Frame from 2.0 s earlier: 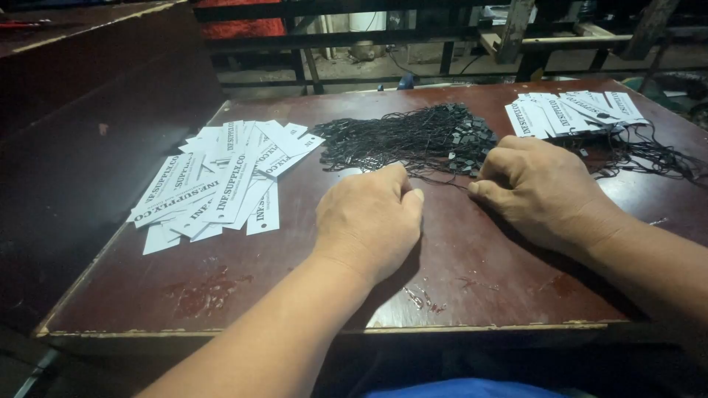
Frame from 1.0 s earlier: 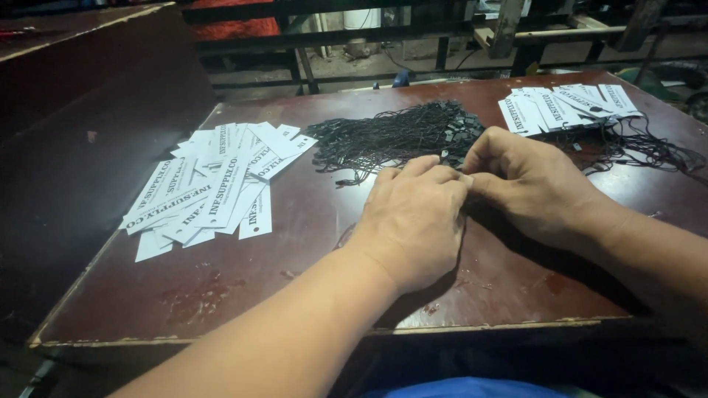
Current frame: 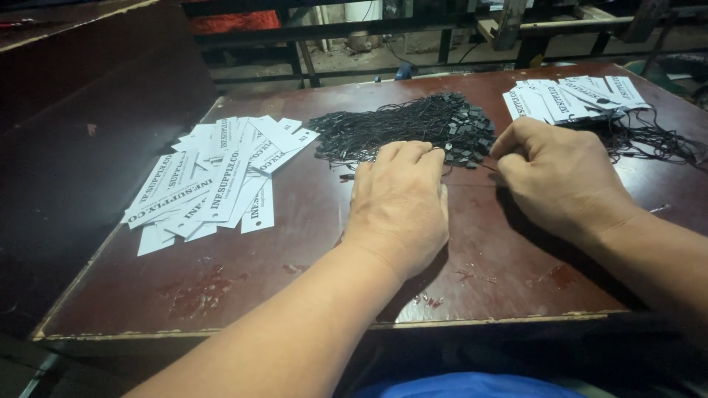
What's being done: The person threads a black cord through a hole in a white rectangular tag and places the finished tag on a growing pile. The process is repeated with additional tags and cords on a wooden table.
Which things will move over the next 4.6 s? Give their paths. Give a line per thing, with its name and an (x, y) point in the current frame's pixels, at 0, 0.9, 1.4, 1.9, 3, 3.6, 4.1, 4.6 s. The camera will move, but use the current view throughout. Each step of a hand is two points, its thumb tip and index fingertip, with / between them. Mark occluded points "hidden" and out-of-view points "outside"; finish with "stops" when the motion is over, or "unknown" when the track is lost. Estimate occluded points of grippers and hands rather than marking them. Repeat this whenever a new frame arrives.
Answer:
black tag cord: (476, 165) (465, 179) (469, 182) (471, 179) (478, 176) (480, 171) (440, 172) (441, 168)
left hand: (438, 187)/(442, 169) (452, 199)/(454, 209) (413, 189)/(433, 164) (393, 171)/(415, 151) (407, 143)/(400, 167) (374, 140)/(378, 156) (433, 166)/(418, 186) (436, 158)/(412, 195)
right hand: (509, 160)/(493, 164) (458, 189)/(458, 180) (478, 171)/(481, 176) (483, 167)/(483, 170) (489, 154)/(494, 168) (501, 150)/(501, 165) (440, 191)/(443, 160) (436, 181)/(447, 181)

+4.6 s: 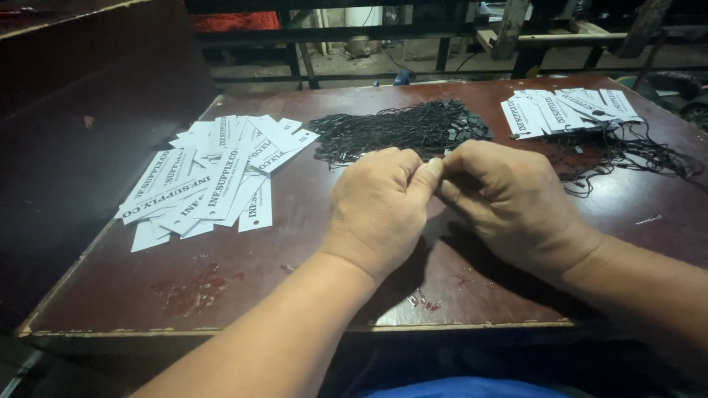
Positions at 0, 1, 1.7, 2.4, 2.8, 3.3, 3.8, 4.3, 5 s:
white rectangular printed tag: (222, 184) (222, 184) (219, 168) (220, 171) (253, 152) (358, 187) (338, 173) (374, 206) (382, 204)
black tag cord: (440, 174) (430, 177) (438, 178) (438, 181) (431, 179) (419, 178) (417, 197) (419, 173) hidden
left hand: (436, 164)/(411, 200) (226, 180)/(201, 171) (229, 177)/(207, 185) (224, 182)/(205, 177) (265, 167)/(261, 170) (348, 200)/(366, 189) (337, 205)/(341, 159) (368, 224)/(390, 195) (360, 210)/(368, 183)
right hand: (436, 187)/(446, 187) (442, 177)/(448, 188) (450, 168)/(454, 192) (451, 171)/(452, 195) (442, 182)/(447, 193) (431, 184)/(434, 192) (419, 188)/(425, 212) (426, 184)/(419, 191) (425, 183)/(426, 204)

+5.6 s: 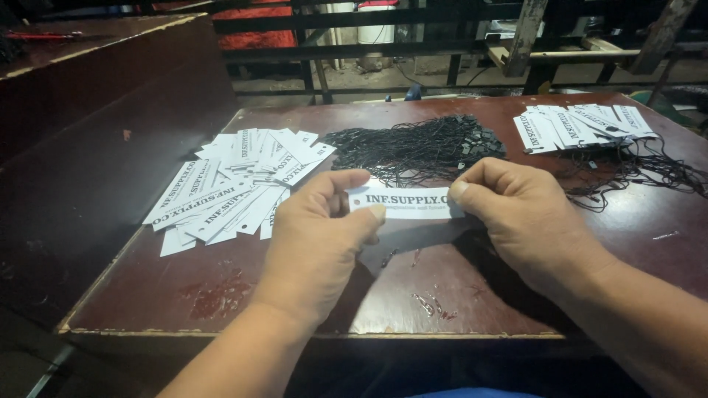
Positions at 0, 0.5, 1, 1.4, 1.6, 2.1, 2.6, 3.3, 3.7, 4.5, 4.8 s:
white rectangular printed tag: (406, 203) (408, 196) (402, 196) (405, 203) (398, 203) (394, 200) (355, 192) (382, 226) (423, 225) (433, 240) (432, 238)
left hand: (382, 211)/(374, 179) (370, 205)/(376, 191) (362, 200)/(366, 205) (374, 207)/(378, 206) (374, 197)/(371, 203) (405, 225)/(396, 167) (345, 171)/(340, 174) (386, 196)/(396, 182) (427, 194)/(438, 182) (441, 209)/(455, 200) (442, 206)/(454, 197)
right hand: (451, 189)/(456, 210) (458, 182)/(460, 195) (466, 175)/(464, 193) (450, 191)/(459, 216) (437, 211)/(446, 233) (448, 207)/(457, 225) (434, 217)/(433, 234) (432, 212)/(433, 225) (436, 210)/(437, 221) (436, 217)/(442, 225) (433, 207)/(439, 219)

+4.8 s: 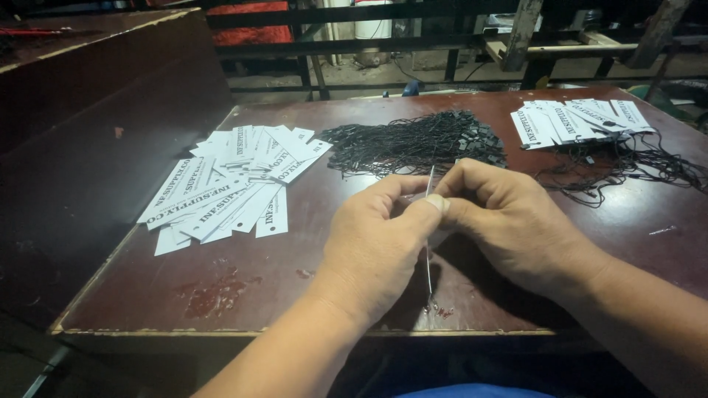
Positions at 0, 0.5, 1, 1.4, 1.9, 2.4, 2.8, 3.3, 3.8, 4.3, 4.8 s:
left hand: (437, 201)/(450, 193) (436, 195)/(433, 179) (448, 205)/(452, 188) (440, 200)/(447, 188) (443, 203)/(451, 189) (443, 203)/(454, 188) (438, 202)/(449, 186) (442, 203)/(457, 192) stops
right hand: (428, 203)/(435, 215) (425, 208)/(430, 223) (441, 195)/(443, 206) (431, 214)/(434, 225) (438, 207)/(445, 218) (442, 204)/(443, 216) (430, 222)/(430, 231) (435, 206)/(443, 220) (441, 202)/(441, 211) (439, 206)/(446, 220) (448, 197)/(443, 209)

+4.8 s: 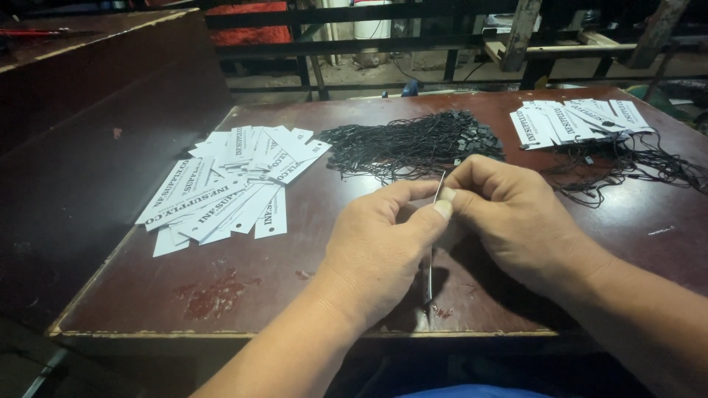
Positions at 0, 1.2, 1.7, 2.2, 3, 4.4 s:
right hand: (448, 198)/(443, 210) (434, 208)/(438, 219) (433, 208)/(440, 220) (430, 208)/(436, 223) (447, 203)/(441, 211) (444, 203)/(439, 216)

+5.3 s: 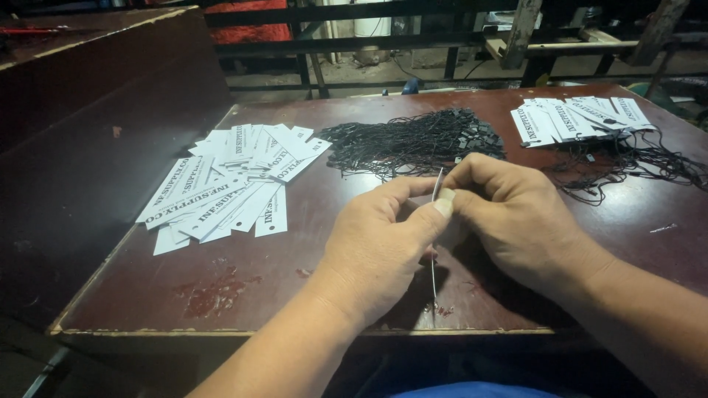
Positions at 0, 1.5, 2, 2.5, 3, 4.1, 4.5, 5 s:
white rectangular printed tag: (433, 241) (488, 255) (474, 244) (472, 170) (475, 143) (479, 136) (485, 134) (467, 140)
left hand: (448, 200)/(455, 191) (431, 203)/(427, 219) (413, 192)/(414, 215) (411, 190)/(412, 209) (419, 196)/(418, 216) (442, 218)/(443, 209) (427, 203)/(424, 223) (415, 212)/(396, 221)
right hand: (444, 196)/(442, 208) (432, 204)/(429, 224) (417, 258)/(408, 221) (434, 211)/(408, 238) (441, 194)/(419, 198) (439, 205)/(423, 190) (443, 199)/(425, 186) (448, 195)/(422, 187)

